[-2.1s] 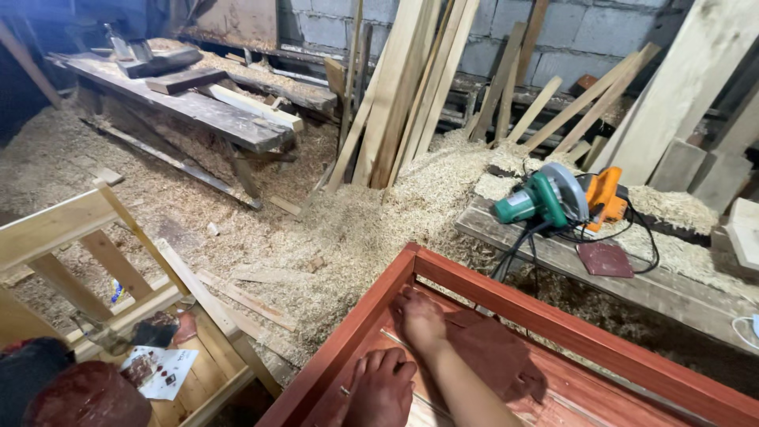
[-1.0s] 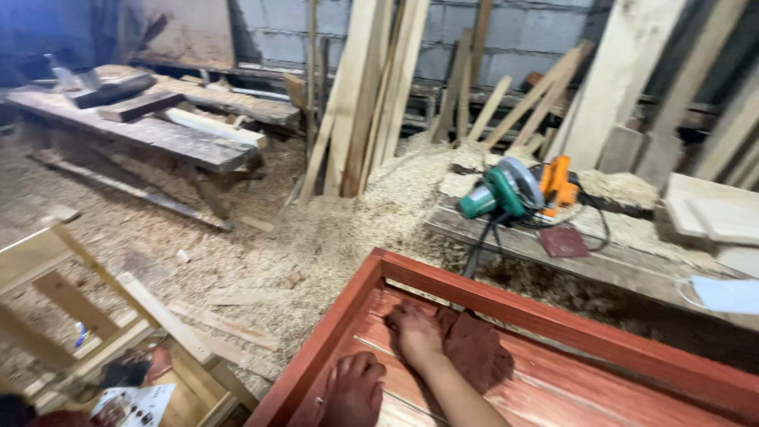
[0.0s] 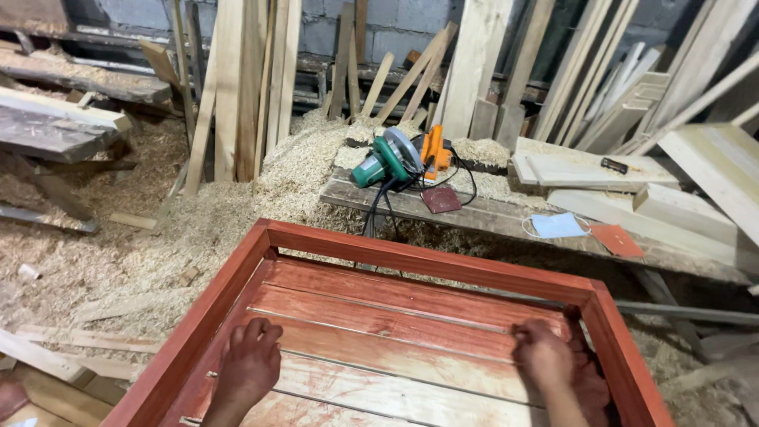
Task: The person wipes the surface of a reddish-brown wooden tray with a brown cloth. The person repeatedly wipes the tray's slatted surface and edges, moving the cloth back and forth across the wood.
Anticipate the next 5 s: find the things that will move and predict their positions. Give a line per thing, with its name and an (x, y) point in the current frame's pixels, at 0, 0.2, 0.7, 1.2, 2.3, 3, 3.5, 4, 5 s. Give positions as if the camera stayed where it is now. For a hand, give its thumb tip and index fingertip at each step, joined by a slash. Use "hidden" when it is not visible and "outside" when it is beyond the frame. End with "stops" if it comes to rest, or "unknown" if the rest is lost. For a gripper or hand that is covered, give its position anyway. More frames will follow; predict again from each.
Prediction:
brown cloth: (584, 374) (529, 364) (411, 330) (434, 323) (329, 301) (326, 301) (444, 318) (560, 363) (490, 345)
left hand: (277, 347)/(279, 329) (281, 354)/(284, 334) (270, 353)/(270, 341) (262, 363)/(264, 343) (252, 359)/(250, 342) (246, 354)/(244, 340) (250, 355)/(251, 343) (257, 360)/(257, 346) (267, 370)/(268, 357)
right hand: (520, 335)/(516, 330) (445, 326)/(436, 321) (328, 329)/(334, 328) (343, 318)/(347, 318) (239, 302)/(228, 293) (228, 299)/(225, 292) (393, 327)/(392, 328) (489, 348)/(484, 344) (428, 341)/(423, 340)

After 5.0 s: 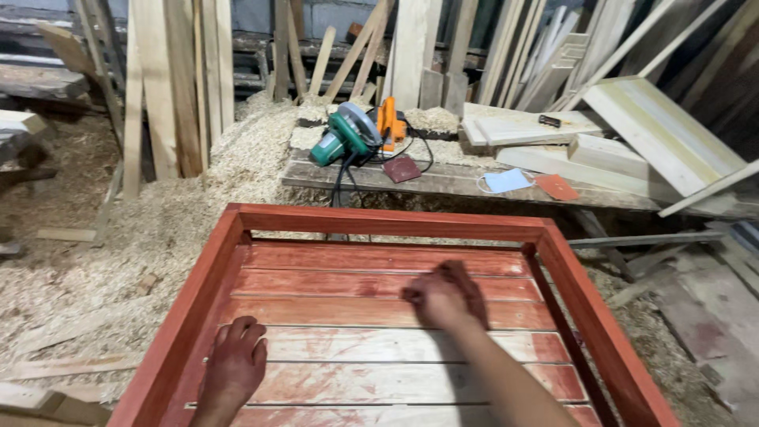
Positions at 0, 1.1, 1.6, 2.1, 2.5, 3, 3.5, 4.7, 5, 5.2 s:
brown cloth: (463, 288) (490, 293) (357, 299) (303, 280) (359, 224) (366, 284) (311, 303) (374, 306) (439, 303) (427, 298)
left hand: (265, 342)/(264, 330) (274, 340)/(266, 328) (275, 336)/(251, 311) (313, 237)/(299, 209) (340, 175)/(335, 161) (349, 220)/(359, 213) (398, 273)/(397, 271) (460, 334)/(472, 326) (541, 327)/(544, 327) (500, 325)/(504, 326)
right hand: (409, 294)/(405, 294) (416, 293)/(410, 290) (268, 303)/(272, 295) (335, 194)/(336, 187) (395, 221)/(400, 213) (410, 215)/(406, 210) (447, 318)/(450, 309) (514, 361)/(527, 332) (517, 361)/(537, 336) (520, 360)/(535, 343)

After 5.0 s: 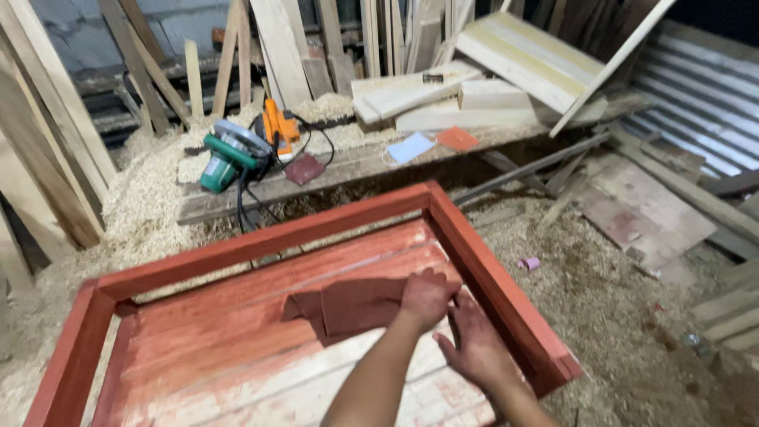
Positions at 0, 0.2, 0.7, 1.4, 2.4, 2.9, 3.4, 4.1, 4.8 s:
brown cloth: (350, 306) (335, 307) (233, 325) (360, 299) (254, 314) (362, 296) (308, 301) (216, 348) (194, 356)
left hand: (451, 295)/(455, 293) (413, 307)/(418, 306) (270, 361)/(275, 352) (461, 300)/(458, 290) (308, 329)/(310, 333) (470, 299)/(468, 289) (313, 353)/(314, 349) (145, 410)/(142, 407) (197, 384)/(205, 375)
right hand: (437, 336)/(451, 304) (441, 334)/(452, 311) (439, 336)/(445, 313) (445, 334)/(453, 316) (450, 331)/(456, 317) (461, 328)/(462, 315) (414, 338)/(418, 326) (310, 392)/(305, 375) (305, 390)/(302, 377)

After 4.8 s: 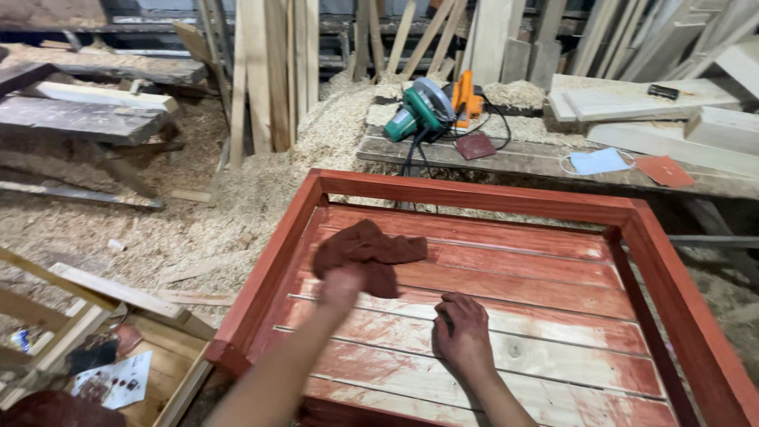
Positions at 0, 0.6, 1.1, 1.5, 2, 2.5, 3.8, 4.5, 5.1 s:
brown cloth: (365, 255) (363, 256) (421, 269) (499, 288) (466, 283) (468, 284) (484, 297) (515, 301) (515, 304)
left hand: (361, 275)/(366, 272) (326, 268)/(328, 271) (511, 305)/(516, 307) (603, 351)/(610, 350) (464, 329)/(469, 328) (469, 332)/(474, 328) (573, 355)/(575, 355) (572, 359)/(592, 358) (630, 357)/(635, 354)
right hand: (439, 321)/(440, 310) (445, 321)/(441, 311) (554, 353)/(550, 337) (626, 369)/(644, 361) (605, 356)/(611, 350) (592, 367)/(598, 359) (600, 401)/(606, 397) stops

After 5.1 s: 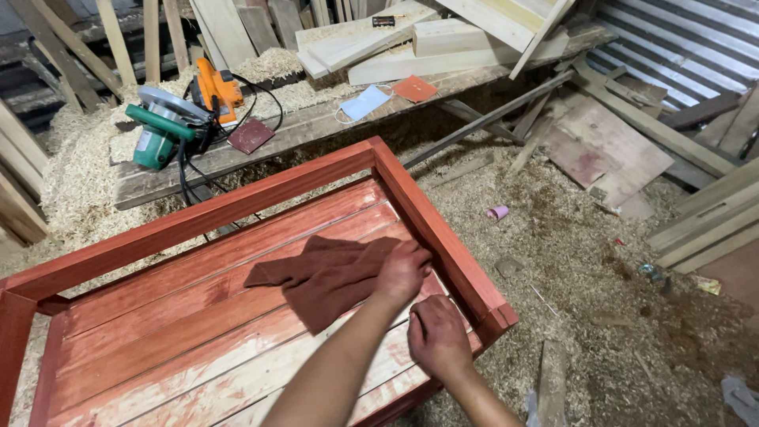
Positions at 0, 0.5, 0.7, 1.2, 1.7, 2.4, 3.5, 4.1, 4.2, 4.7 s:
brown cloth: (326, 278) (324, 276) (330, 275) (328, 272) (270, 292) (219, 317) (218, 322) (177, 347) (172, 340) (149, 356)
left hand: (427, 265)/(429, 261) (422, 268)/(421, 268) (431, 263)/(432, 261) (406, 284)/(409, 282) (245, 352)/(262, 343) (193, 365)/(202, 366) (147, 401)/(158, 391) (142, 395)/(153, 384) (163, 390)/(173, 375) (94, 419)/(98, 417)
right hand: (413, 317)/(417, 315) (414, 313)/(417, 313) (414, 314)/(417, 311) (417, 312)/(421, 307) (366, 314)/(367, 306) (305, 334)/(305, 320) (269, 346)/(257, 318) (229, 386)/(208, 350) (219, 390)/(195, 356) (205, 363)/(208, 348)

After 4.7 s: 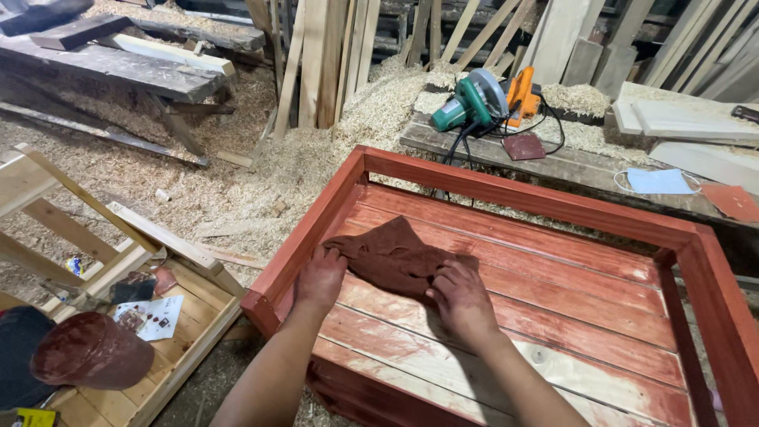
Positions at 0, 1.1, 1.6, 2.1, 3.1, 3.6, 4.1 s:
brown cloth: (394, 257) (405, 244) (421, 261) (411, 264) (410, 263) (406, 262) (427, 263)
left hand: (339, 267)/(339, 267) (345, 318)/(342, 319) (343, 319)/(337, 320) (339, 320)/(334, 318) (337, 320)/(334, 316) stops
right hand: (428, 293)/(434, 285) (385, 284)/(365, 270) (352, 278)/(346, 265) (325, 261)/(322, 255) (321, 263)/(329, 248) (319, 262)/(322, 252) (367, 280)/(373, 265)

